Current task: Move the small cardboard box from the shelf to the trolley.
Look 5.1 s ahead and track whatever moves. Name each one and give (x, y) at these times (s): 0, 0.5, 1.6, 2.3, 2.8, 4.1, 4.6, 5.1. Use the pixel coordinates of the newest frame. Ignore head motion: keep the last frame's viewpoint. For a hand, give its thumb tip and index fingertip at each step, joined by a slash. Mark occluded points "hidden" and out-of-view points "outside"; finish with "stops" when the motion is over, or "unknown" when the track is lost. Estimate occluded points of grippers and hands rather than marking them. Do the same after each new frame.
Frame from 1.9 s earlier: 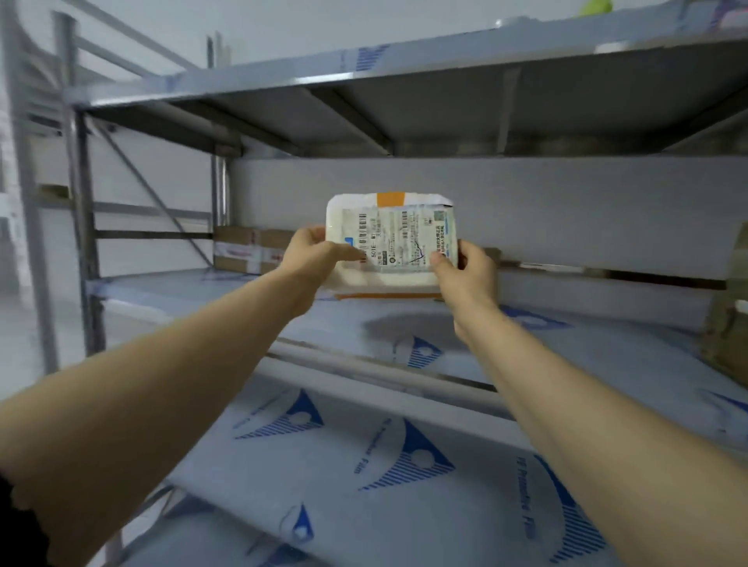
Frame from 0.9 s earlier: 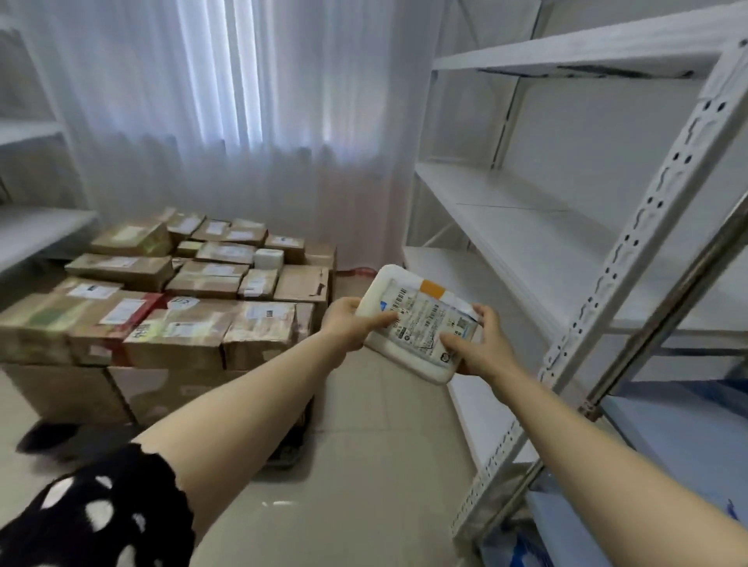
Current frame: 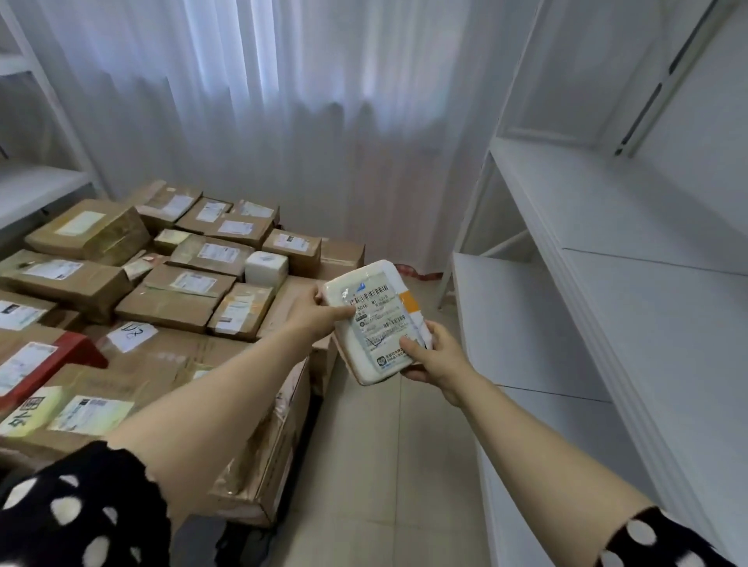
white foam box with orange tape: (375, 320) (398, 220) (312, 200) (296, 230) (299, 209) (293, 224) stops
left hand: (356, 310)/(339, 290) (397, 225)/(386, 216) (300, 189)/(300, 189) (292, 221)/(285, 224) (310, 206)/(304, 200) (377, 319)/(379, 282) (417, 548)/(458, 452) unknown
right hand: (400, 341)/(409, 330) (414, 226)/(414, 234) (321, 196)/(321, 189) (300, 225)/(303, 227) (325, 210)/(328, 210) (396, 333)/(415, 298) outside/(501, 509) unknown

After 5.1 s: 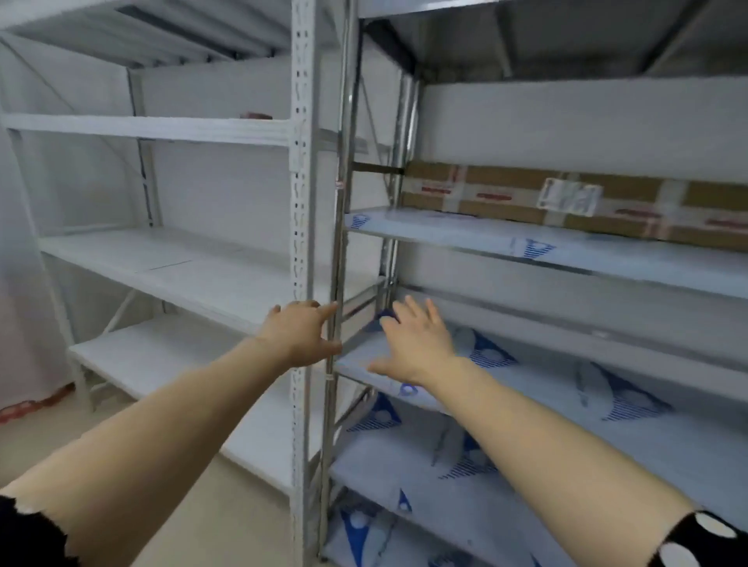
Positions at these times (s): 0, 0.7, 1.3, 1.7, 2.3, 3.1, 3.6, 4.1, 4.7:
small cardboard box with white tape and red-edged sticker: hidden outside outside outside outside outside (469, 411) (256, 368) (72, 343)
left hand: (342, 341)/(340, 298) outside outside outside outside outside (423, 465)/(412, 430) (246, 399)/(221, 389) (54, 366)/(17, 362)
right hand: (361, 358)/(381, 312) outside outside outside outside outside (462, 414)/(445, 384) (277, 381)/(273, 365) (101, 362)/(100, 354)

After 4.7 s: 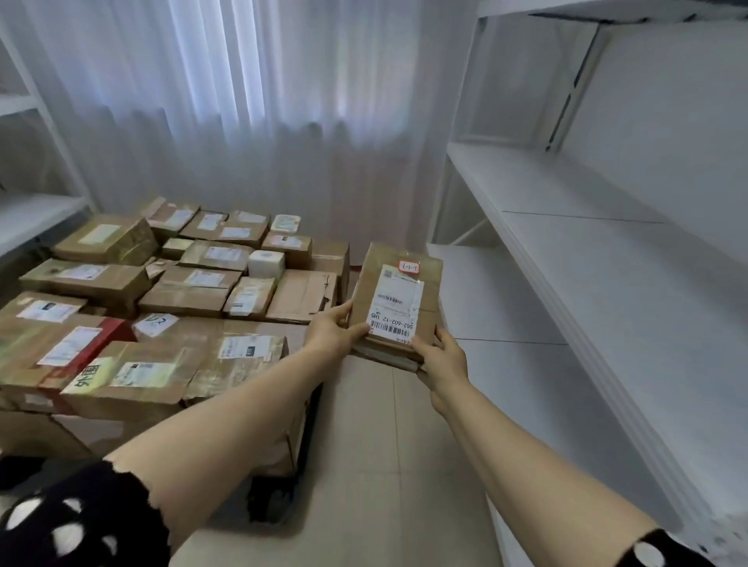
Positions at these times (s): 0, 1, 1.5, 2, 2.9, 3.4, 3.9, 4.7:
small cardboard box with white tape and red-edged sticker: (395, 303) (365, 221) (342, 217) (328, 243) (327, 250) stops
left hand: (369, 322)/(351, 294) (354, 226)/(344, 223) (330, 219)/(324, 222) (307, 242)/(308, 241) (317, 249)/(317, 248) (325, 221)/(326, 217) (354, 225)/(356, 208) (364, 290)/(381, 267)
right hand: (409, 336)/(415, 322) (375, 233)/(381, 233) (353, 224)/(358, 224) (339, 251)/(346, 252) (333, 256)/(340, 259) (351, 222)/(359, 224) (370, 227)/(377, 210) (387, 303)/(403, 277)

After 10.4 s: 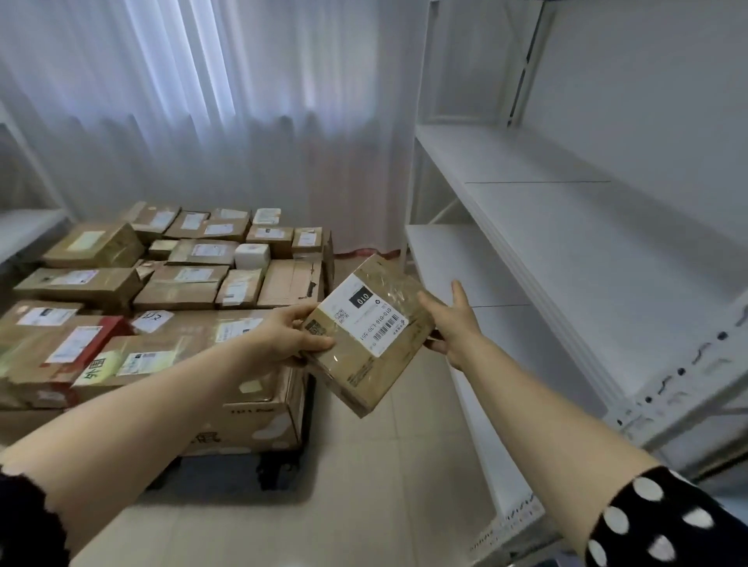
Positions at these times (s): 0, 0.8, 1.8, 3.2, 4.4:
cardboard box with black-and-white 010 label: (368, 331) (365, 182) (317, 184) (311, 219) (311, 219)
left hand: (334, 346)/(338, 313) (348, 182)/(336, 176) (302, 183)/(299, 183) (314, 203)/(312, 199) (373, 210)/(374, 191)
right hand: (415, 293)/(448, 279) (388, 197)/(390, 196) (333, 194)/(332, 193) (330, 202)/(335, 203) (379, 210)/(392, 194)

